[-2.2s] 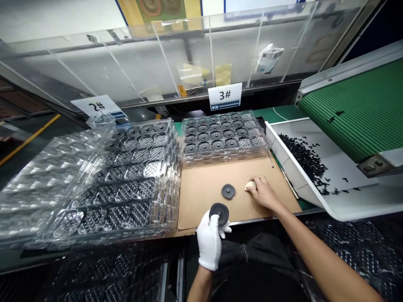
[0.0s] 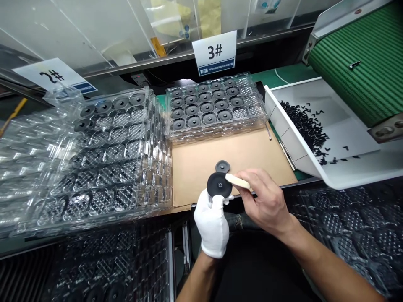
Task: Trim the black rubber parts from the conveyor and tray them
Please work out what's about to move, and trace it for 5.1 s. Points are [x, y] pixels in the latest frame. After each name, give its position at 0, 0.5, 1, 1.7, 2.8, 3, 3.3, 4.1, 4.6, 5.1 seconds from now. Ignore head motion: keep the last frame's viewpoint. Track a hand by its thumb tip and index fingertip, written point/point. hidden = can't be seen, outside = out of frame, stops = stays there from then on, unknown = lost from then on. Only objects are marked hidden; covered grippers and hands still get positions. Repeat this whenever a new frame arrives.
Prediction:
cream wedge sponge: [237, 181] [239, 186] [241, 185] [245, 193] [239, 206] [242, 201] [240, 193] [237, 193] [242, 173] [250, 177]
black rubber disc: [219, 185] [222, 188] [223, 189] [232, 202] [235, 218] [232, 210] [225, 194] [215, 174] [223, 180] [225, 181]
left hand: [219, 192]/[221, 188] [218, 194]/[222, 189] [218, 194]/[223, 189] [222, 197]/[231, 196] [230, 204]/[232, 214] [223, 198]/[232, 202] [213, 190]/[222, 187] [215, 183]/[220, 181] [222, 186]/[224, 183] [223, 189]/[229, 187]
right hand: [241, 186]/[234, 179] [242, 190]/[235, 184] [242, 188]/[236, 183] [250, 192]/[241, 194] [246, 202]/[235, 205] [249, 199]/[238, 201] [249, 194]/[236, 192] [237, 199]/[231, 192] [244, 181]/[238, 172] [252, 180]/[245, 173]

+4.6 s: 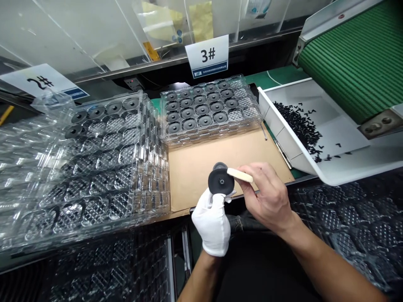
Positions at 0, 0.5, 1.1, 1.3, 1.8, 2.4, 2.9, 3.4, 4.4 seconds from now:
cream wedge sponge: [240, 174] [248, 178] [247, 166] [249, 173] [231, 196] [238, 187] [235, 185] [245, 183] [253, 174]
black rubber disc: [221, 182] [224, 183] [224, 185] [221, 183] [215, 180] [230, 197] [226, 188] [222, 187] [210, 193]
left hand: [221, 189]/[223, 185] [222, 191]/[228, 190] [223, 193]/[230, 194] [220, 191]/[226, 192] [218, 187]/[222, 189] [221, 200]/[226, 192] [222, 196]/[228, 197] [217, 194]/[225, 198] [212, 190]/[219, 188]
right hand: [243, 182]/[236, 173] [250, 181]/[243, 174] [245, 174]/[243, 166] [245, 178]/[243, 170] [234, 200]/[228, 191] [241, 189]/[234, 184] [238, 190]/[233, 185] [243, 189]/[238, 183] [251, 178]/[250, 172]

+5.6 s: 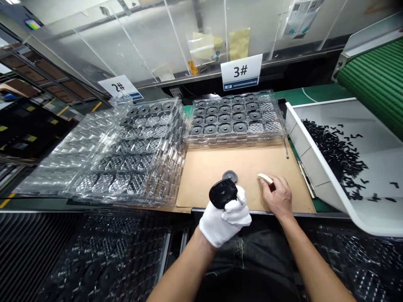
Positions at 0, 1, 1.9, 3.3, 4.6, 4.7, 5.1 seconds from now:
cream wedge sponge: [265, 179] [242, 168] [236, 163] [223, 180] [240, 195] [241, 196] [244, 202]
black rubber disc: [223, 194] [137, 257] [252, 124] [255, 127] stops
black rubber disc: [230, 175] [230, 175] [230, 175] [222, 194] [228, 213] [230, 214] [232, 222]
left hand: [239, 198]/[240, 200] [126, 261]/[135, 252] [250, 118]/[245, 125] [207, 194]/[222, 192] [227, 216]/[227, 213] [227, 217]/[228, 214] [224, 222]/[228, 215]
right hand: [263, 181]/[265, 177] [240, 170]/[246, 162] [238, 167]/[235, 162] [209, 204]/[227, 179] [236, 207]/[245, 191] [237, 208]/[246, 191] [239, 215]/[248, 196]

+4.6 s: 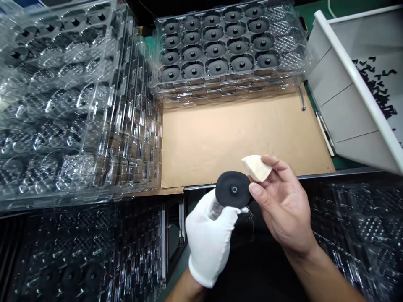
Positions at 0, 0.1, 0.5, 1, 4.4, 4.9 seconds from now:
cream wedge sponge: [257, 167] [259, 168] [263, 177] [262, 181] [256, 138] [256, 138]
black rubber disc: [267, 60] [267, 60] [267, 60] [267, 60] [239, 100] [242, 110]
black rubber disc: [234, 190] [235, 191] [240, 201] [244, 209] hidden [223, 151]
left hand: [237, 198]/[237, 194] [237, 199]/[237, 195] [235, 207]/[239, 197] [234, 205]/[239, 193] unknown
right hand: [253, 186]/[264, 160] [254, 187]/[266, 160] [261, 197]/[271, 167] [261, 206]/[269, 172] [246, 87]/[243, 83] [244, 99]/[243, 96]

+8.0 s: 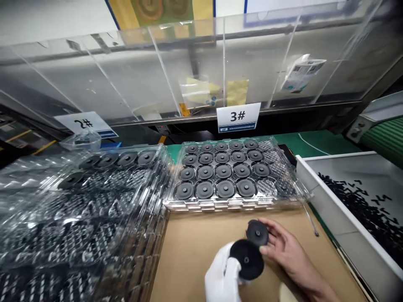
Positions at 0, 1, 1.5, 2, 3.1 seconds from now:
black rubber disc: [257, 233] [283, 254] [272, 184] [272, 180] [272, 180]
black rubber disc: [246, 259] outside [234, 298] [232, 291] outside
left hand: [231, 253]/[239, 243] [223, 295]/[228, 280] unknown
right hand: [263, 247]/[259, 219] [286, 280]/[289, 232] [275, 192]/[269, 174] [311, 260]/[302, 249] [313, 284]/[307, 276]

